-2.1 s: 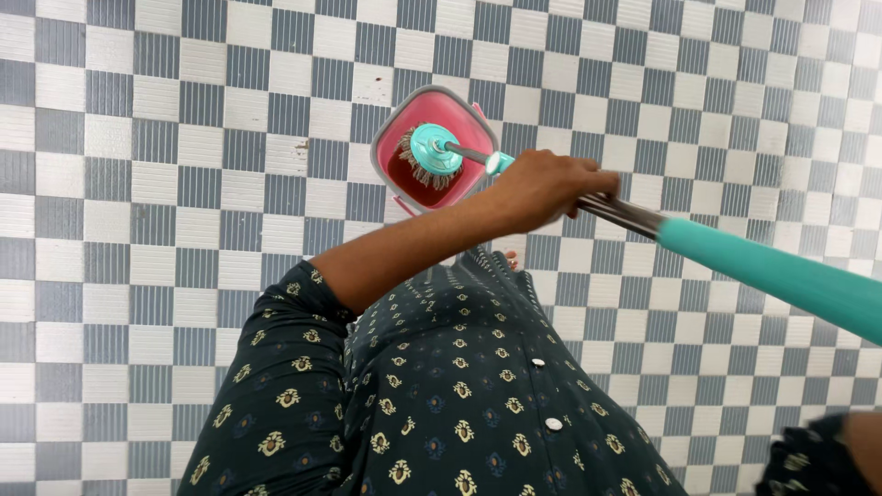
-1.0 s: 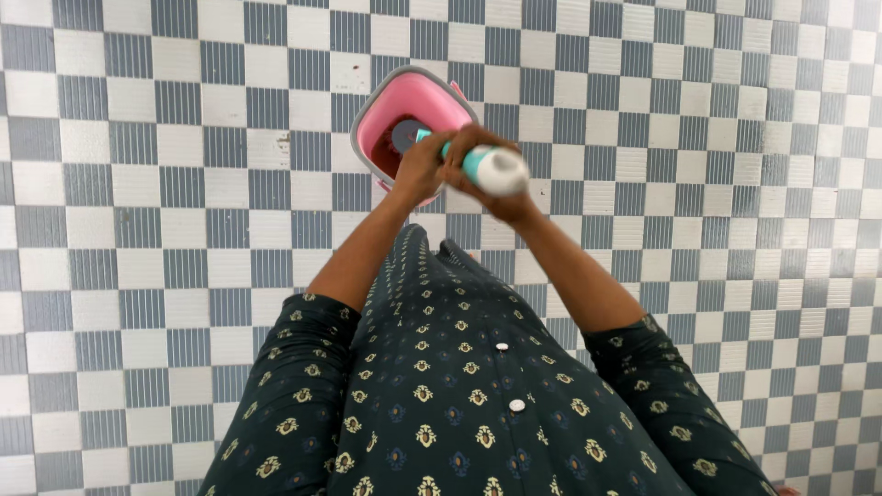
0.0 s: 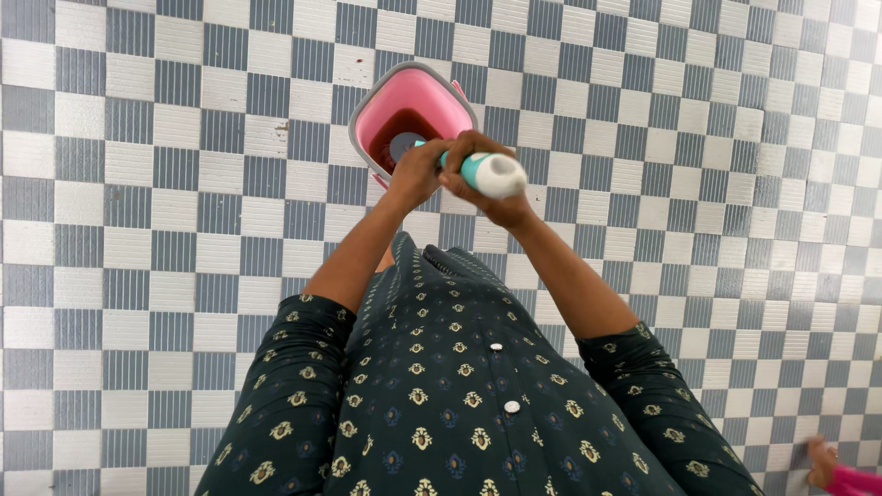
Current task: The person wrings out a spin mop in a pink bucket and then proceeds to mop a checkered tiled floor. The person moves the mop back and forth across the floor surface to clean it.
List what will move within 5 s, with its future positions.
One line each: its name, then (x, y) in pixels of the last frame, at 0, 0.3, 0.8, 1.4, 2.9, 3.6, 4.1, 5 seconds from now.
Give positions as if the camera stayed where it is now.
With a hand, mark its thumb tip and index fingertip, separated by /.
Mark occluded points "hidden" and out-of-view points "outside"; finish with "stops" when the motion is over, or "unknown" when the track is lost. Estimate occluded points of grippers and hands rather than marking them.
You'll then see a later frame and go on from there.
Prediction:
teal spin mop: (449, 160) (480, 146) (471, 138) (474, 119) (456, 164) (473, 142) (508, 158) (538, 180)
left hand: (449, 169)/(456, 143) (477, 161)/(489, 131) (469, 153)/(488, 112) (475, 138)/(486, 106) (456, 166)/(465, 154) (459, 154)/(468, 136) (496, 161)/(499, 148) (516, 173)/(532, 160)
right hand: (443, 181)/(456, 175) (495, 154)/(508, 144) (485, 142)/(502, 132) (495, 124)/(506, 106) (471, 202)/(476, 190) (491, 157)/(500, 145) (554, 194)/(585, 174) (605, 255)/(660, 239)

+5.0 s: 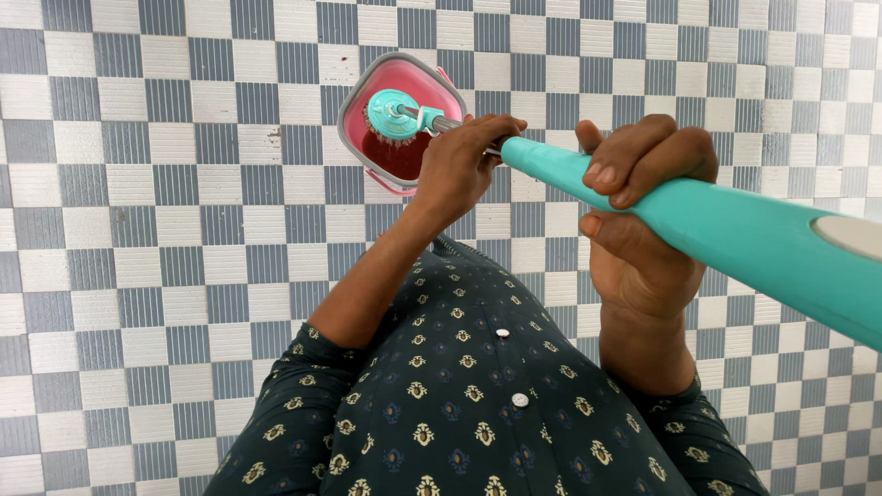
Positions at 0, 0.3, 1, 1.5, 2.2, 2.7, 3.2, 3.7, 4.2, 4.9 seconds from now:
teal spin mop: (517, 153) (513, 156) (511, 159) (511, 160) (508, 157) (459, 135) (467, 122) (475, 86) (479, 105) (799, 287)
left hand: (500, 151)/(514, 136) (498, 155)/(512, 142) (497, 158)/(510, 145) (498, 158)/(511, 144) (495, 156)/(509, 141) (462, 144)/(472, 119) (467, 138)/(475, 109) (471, 122)/(480, 90) (470, 134)/(480, 105) (732, 268)/(767, 264)
right hand: (582, 219)/(634, 195) (579, 220)/(626, 194) (572, 223)/(616, 198) (571, 224)/(613, 197) (565, 219)/(606, 195) (483, 161)/(495, 139) (486, 140)/(507, 120) (508, 75)/(535, 44) (494, 97)/(516, 81) outside

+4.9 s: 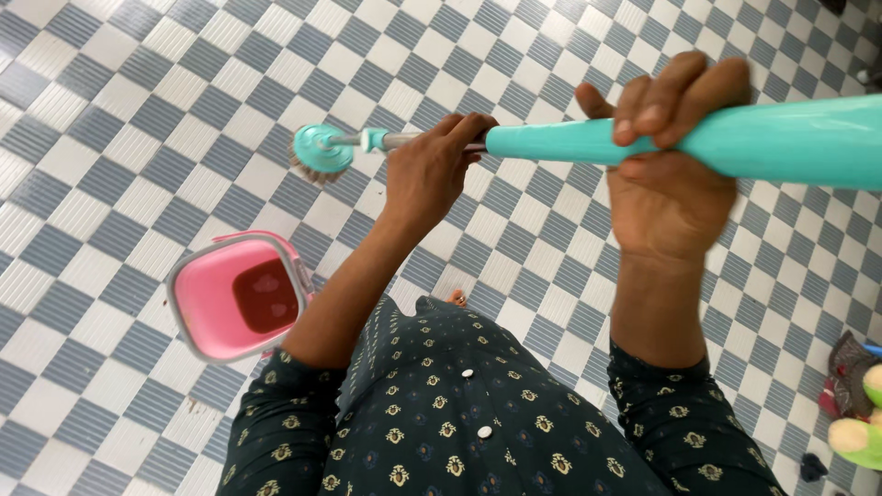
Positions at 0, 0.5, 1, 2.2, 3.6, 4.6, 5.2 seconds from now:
teal spin mop: (496, 141) (535, 145) (574, 174) (591, 22) outside outside outside
left hand: (479, 151)/(489, 126) (530, 183)/(529, 143) (570, 256)/(597, 218) (580, 108)/(600, 86) outside outside outside
right hand: (612, 158)/(673, 134) (524, 163)/(533, 152) (573, 247)/(593, 234) (586, 73)/(597, 75) outside outside outside

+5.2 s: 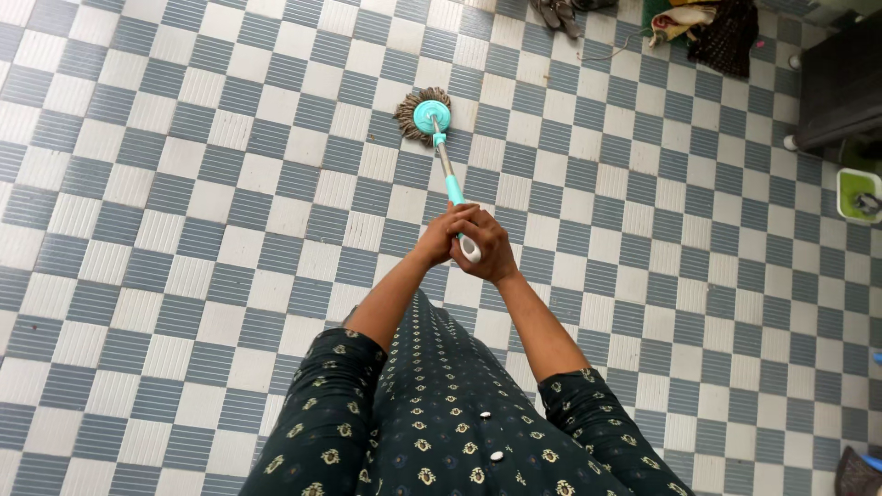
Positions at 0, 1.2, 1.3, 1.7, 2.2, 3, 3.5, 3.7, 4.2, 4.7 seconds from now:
teal spin mop: (449, 174) (487, 202) (488, 229) (498, 210) (507, 237) (532, 225) (564, 207) (576, 207) (594, 294) (603, 277)
left hand: (465, 237)/(475, 218) (485, 274)/(503, 256) (490, 309)/(504, 293) (497, 279)/(510, 259) (504, 311)/(518, 297) (509, 305)/(525, 298) (537, 268)/(559, 256) (550, 268)/(562, 261) (576, 354)/(592, 346) (581, 339)/(590, 334)
right hand: (456, 242)/(453, 234) (481, 285)/(473, 277) (482, 318)/(472, 311) (481, 284)/(489, 291) (488, 317)/(492, 324) (502, 299)/(504, 307) (534, 258)/(537, 266) (549, 262)/(549, 269) (593, 369)/(594, 381) (594, 365)/(596, 370)

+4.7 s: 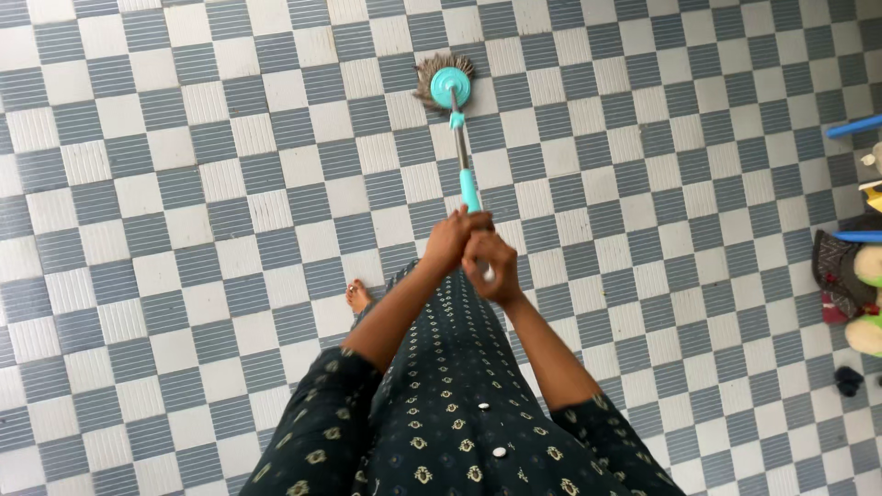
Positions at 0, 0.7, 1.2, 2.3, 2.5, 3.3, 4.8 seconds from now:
teal spin mop: (464, 165) (444, 159) (442, 229) (384, 186) (354, 161) (309, 228) (261, 346)
left hand: (480, 237)/(487, 228) (461, 228)/(469, 212) (478, 290)/(484, 279) (431, 221)/(423, 206) (399, 198)/(396, 180) (363, 265)/(361, 247) (354, 375)/(349, 366)
right hand: (468, 258)/(472, 263) (450, 256)/(460, 255) (479, 340)/(490, 338) (418, 259)/(427, 262) (381, 239)/(391, 238) (337, 314)/(338, 310) (327, 435)/(329, 423)

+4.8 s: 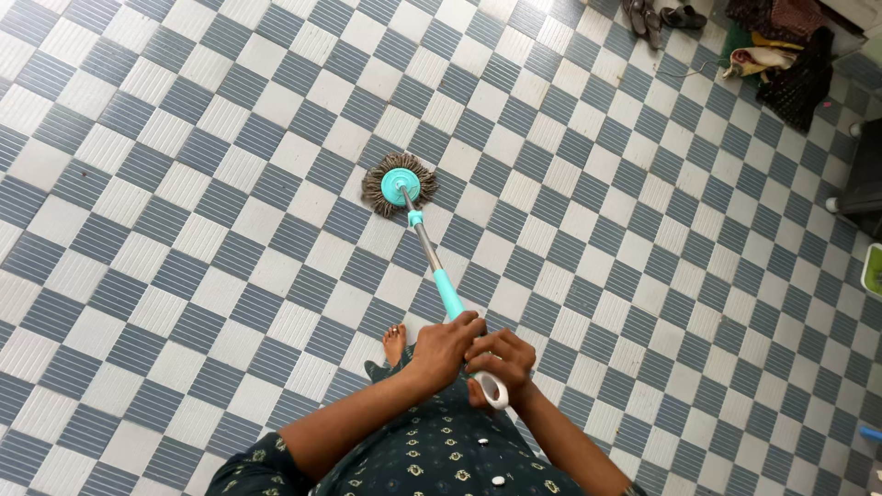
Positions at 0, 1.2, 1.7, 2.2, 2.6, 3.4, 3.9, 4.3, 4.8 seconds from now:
teal spin mop: (436, 266) (374, 231) (362, 259) (338, 245) (370, 271) (446, 254) (489, 346) (496, 250) (520, 330)
left hand: (472, 342)/(475, 331) (417, 274)/(421, 268) (416, 312)/(415, 302) (388, 285)/(391, 275) (416, 314)/(417, 304) (475, 300)/(478, 282) (519, 419)/(526, 404) (503, 307)/(512, 295) (526, 412)/(534, 399)
right hand: (465, 371)/(472, 363) (412, 311)/(411, 303) (413, 358)/(409, 344) (392, 330)/(388, 323) (420, 362)/(418, 357) (469, 345)/(470, 335) (497, 452)/(503, 461) (496, 337)/(498, 337) (507, 473)/(508, 452)

